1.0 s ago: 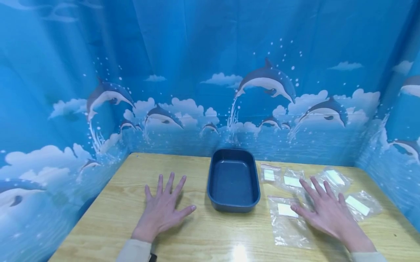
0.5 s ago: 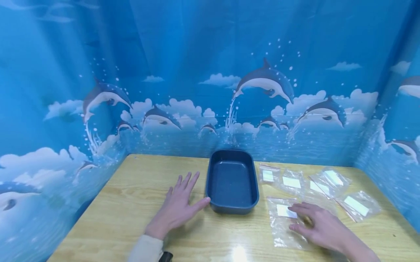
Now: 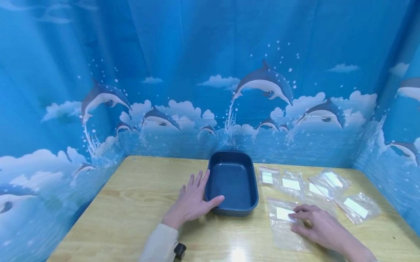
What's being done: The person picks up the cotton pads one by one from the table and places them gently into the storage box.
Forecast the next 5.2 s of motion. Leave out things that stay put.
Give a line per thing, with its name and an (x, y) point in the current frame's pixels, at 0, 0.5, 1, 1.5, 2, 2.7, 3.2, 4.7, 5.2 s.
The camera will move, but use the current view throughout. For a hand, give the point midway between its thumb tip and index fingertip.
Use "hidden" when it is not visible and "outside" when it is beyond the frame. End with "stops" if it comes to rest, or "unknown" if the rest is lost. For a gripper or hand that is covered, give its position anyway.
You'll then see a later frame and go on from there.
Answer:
clear plastic bag with white label: (286, 224) (286, 223) (287, 220) (287, 220) (286, 219) (287, 199) (266, 184) (232, 190) (232, 190)
right hand: (289, 222) (290, 220) (290, 217) (290, 218) (290, 217) (291, 196) (269, 179) (273, 176) (307, 186)

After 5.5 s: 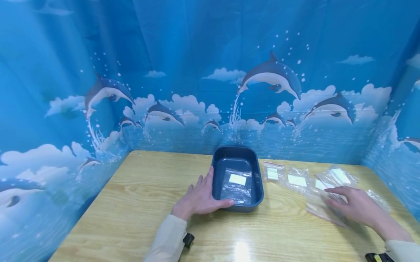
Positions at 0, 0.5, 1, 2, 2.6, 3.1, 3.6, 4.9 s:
clear zip bag with white label: (323, 199) (323, 197) (322, 198) (322, 197) (324, 193) (324, 180) (299, 169) (235, 184)
right hand: (324, 197) (326, 205) (324, 203) (327, 196) (329, 189) (330, 176) (308, 165) (236, 175)

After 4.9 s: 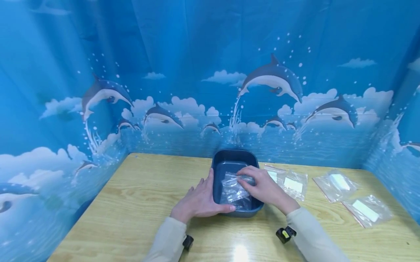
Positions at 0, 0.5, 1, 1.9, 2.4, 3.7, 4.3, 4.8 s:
small clear bag with white label: (293, 185) (293, 185) (293, 185) (293, 183) (294, 184) (288, 178) (270, 175) (252, 171)
right hand: (236, 179) (253, 175) (280, 171) (297, 182) (299, 185) (292, 176) (273, 173) (255, 169)

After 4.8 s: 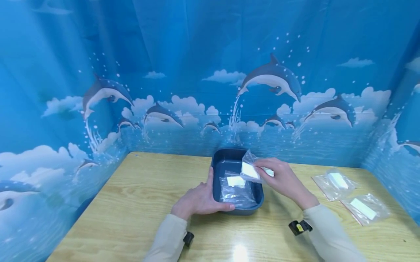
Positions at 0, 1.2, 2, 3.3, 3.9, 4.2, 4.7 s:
small clear bag with white label: (251, 169) (236, 169) (236, 174) stops
right hand: (254, 168) (239, 167) (256, 162) (276, 170) (273, 177) (275, 177) (277, 178)

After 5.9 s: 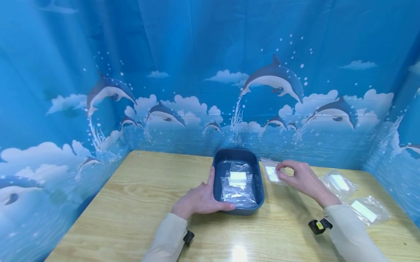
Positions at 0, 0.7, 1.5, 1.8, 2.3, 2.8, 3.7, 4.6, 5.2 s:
smallest clear zip bag with white label: (274, 172) (259, 173) (239, 183) (235, 186) (234, 190) stops
right hand: (276, 172) (262, 173) (242, 183) (238, 185) (240, 179) (254, 174) (282, 176) (308, 179) (329, 176)

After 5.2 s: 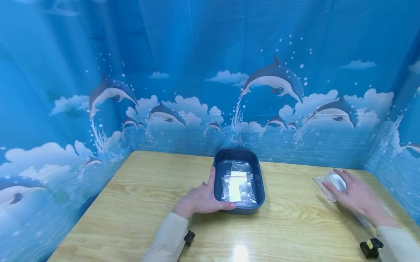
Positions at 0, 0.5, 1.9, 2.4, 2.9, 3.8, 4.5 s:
clear zip bag with white label: (333, 184) (336, 184) (328, 183) (316, 180) (301, 179) (264, 174) (240, 172)
right hand: (329, 175) (341, 179) (333, 183) (322, 178) (309, 176) (273, 170) (249, 170)

